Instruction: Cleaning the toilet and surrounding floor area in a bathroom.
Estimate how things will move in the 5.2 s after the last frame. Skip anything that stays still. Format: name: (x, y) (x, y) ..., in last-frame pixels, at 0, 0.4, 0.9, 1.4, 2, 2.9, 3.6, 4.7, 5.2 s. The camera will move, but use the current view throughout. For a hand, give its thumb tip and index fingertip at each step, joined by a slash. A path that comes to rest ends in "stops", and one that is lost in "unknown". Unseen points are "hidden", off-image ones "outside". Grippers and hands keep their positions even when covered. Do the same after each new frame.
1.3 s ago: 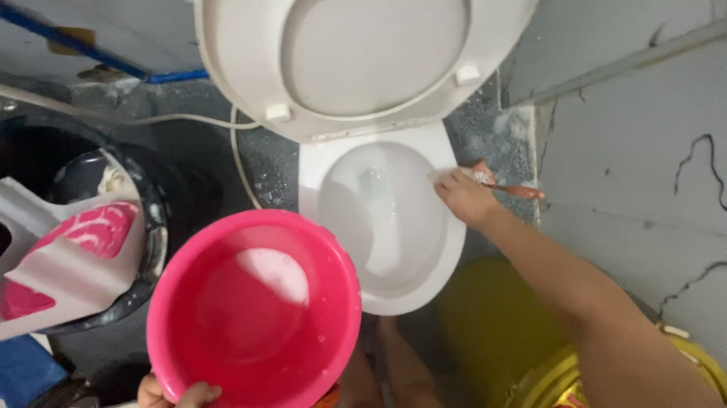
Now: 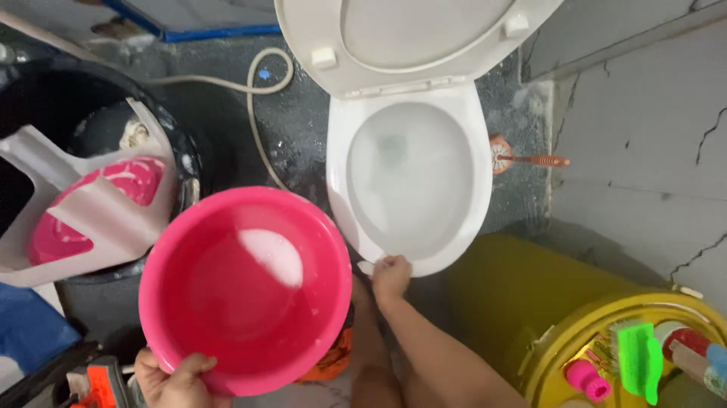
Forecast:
pink plastic bucket: (245, 290) (229, 304) (209, 323) (283, 276) (347, 226) (370, 226) (405, 215) (288, 213) (252, 243)
small pale scrubbing sponge: (367, 267) (345, 216) hidden hidden hidden hidden hidden (336, 223) (312, 244)
toilet brush with orange handle: (527, 160) (527, 160) (527, 160) (527, 160) (527, 160) (527, 160) (527, 160) (526, 160) (499, 155)
left hand: (205, 357)/(171, 358) (196, 366)/(158, 338) (183, 383)/(163, 396) (286, 340)/(279, 346) (358, 309)/(366, 316) (361, 316)/(365, 323) (424, 298)/(435, 305) (232, 272)/(210, 252) unknown
right hand: (381, 259)/(383, 258) (357, 210)/(349, 201) (280, 271)/(272, 249) (305, 345)/(304, 333) (401, 238)/(395, 245) (344, 276)/(343, 245) (347, 241)/(335, 221) (519, 151)/(524, 154) (498, 169)/(504, 165)

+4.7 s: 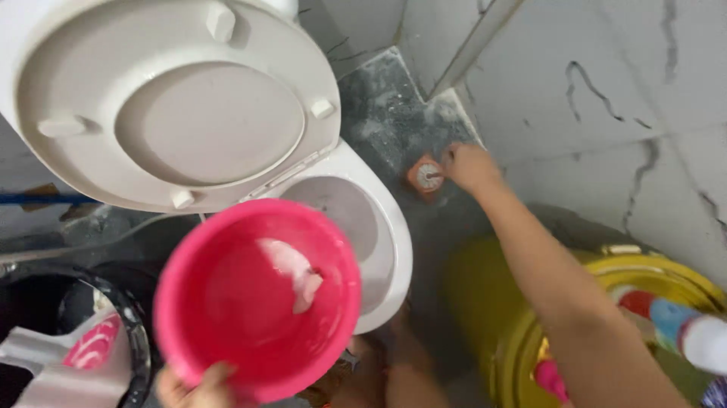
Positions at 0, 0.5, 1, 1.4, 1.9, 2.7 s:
pink plastic bucket: (259, 299) (235, 338) (208, 380) outside outside outside
small pale scrubbing sponge: (307, 290) (289, 318) (270, 348) (222, 396) (216, 407) (227, 406)
toilet brush with orange handle: (437, 173) (444, 164) (371, 210) (351, 221) (314, 205) (338, 194)
right hand: (438, 164)/(448, 161) (453, 174)/(459, 167) (445, 231)/(438, 206) (401, 222)/(397, 214) (369, 196)/(357, 187) (387, 185)/(381, 176)

